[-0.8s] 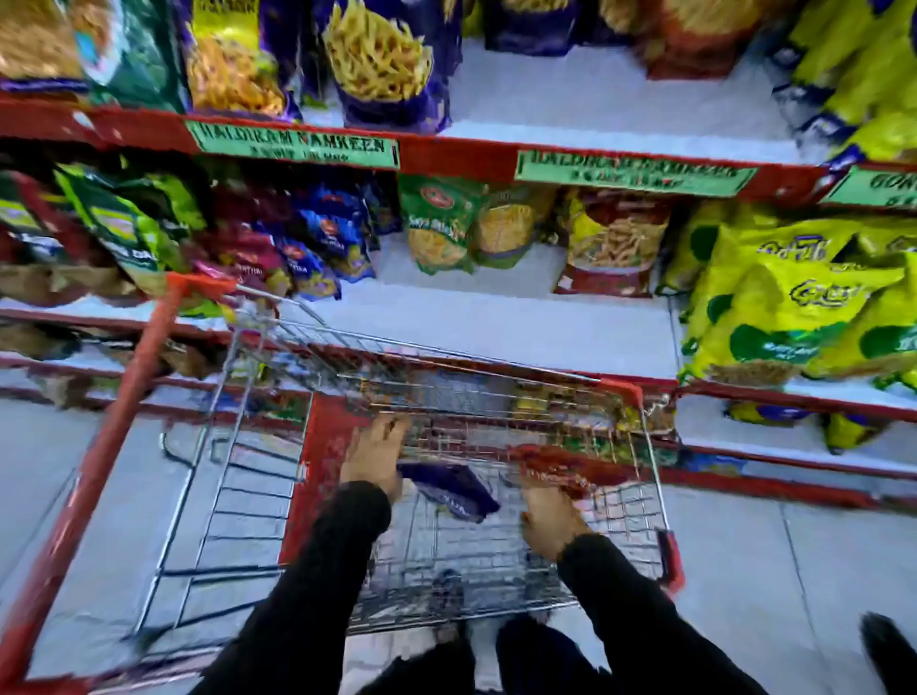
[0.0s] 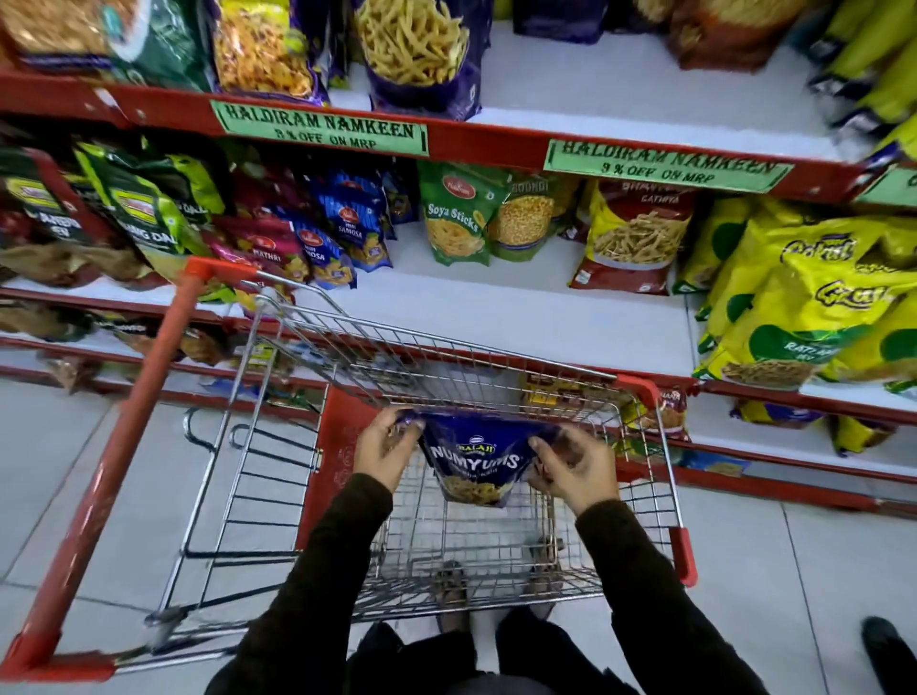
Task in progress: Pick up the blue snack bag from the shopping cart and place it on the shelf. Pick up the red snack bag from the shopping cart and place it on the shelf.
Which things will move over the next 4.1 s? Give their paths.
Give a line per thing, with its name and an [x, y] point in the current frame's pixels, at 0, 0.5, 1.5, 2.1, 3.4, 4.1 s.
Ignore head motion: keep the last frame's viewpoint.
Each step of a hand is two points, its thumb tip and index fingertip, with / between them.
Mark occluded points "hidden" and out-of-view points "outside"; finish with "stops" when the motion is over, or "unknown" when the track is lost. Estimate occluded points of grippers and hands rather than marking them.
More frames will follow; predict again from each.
blue Numyums snack bag: [477, 457] [592, 253] outside outside outside outside
left hand: [419, 426]/[424, 421] [506, 138]/[498, 144] outside outside [562, 277]/[571, 259] [522, 449]/[529, 442]
right hand: [534, 446]/[535, 439] [705, 199]/[727, 193] outside outside [658, 297]/[648, 288] [637, 487]/[629, 473]

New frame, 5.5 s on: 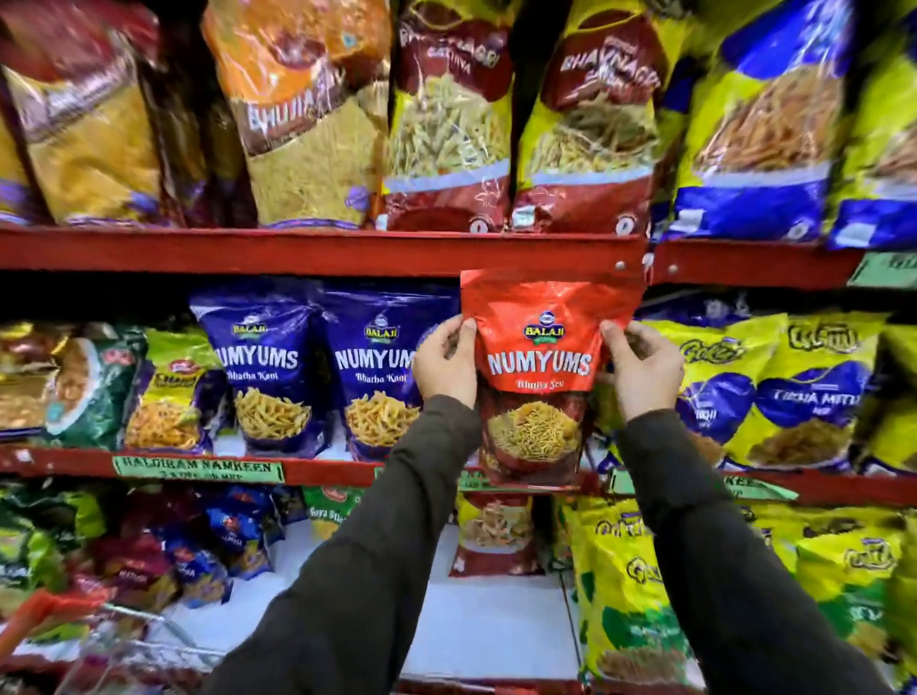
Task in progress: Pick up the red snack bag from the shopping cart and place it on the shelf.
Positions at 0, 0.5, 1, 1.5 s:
red Numyums snack bag: [540, 375] [537, 349] [532, 355] [541, 376]
left hand: [470, 322]/[469, 321] [475, 324]/[471, 320] [478, 369]/[485, 377] [497, 398]/[495, 399]
right hand: [603, 322]/[602, 331] [571, 323]/[573, 324] [575, 365]/[561, 383] [567, 403]/[551, 404]

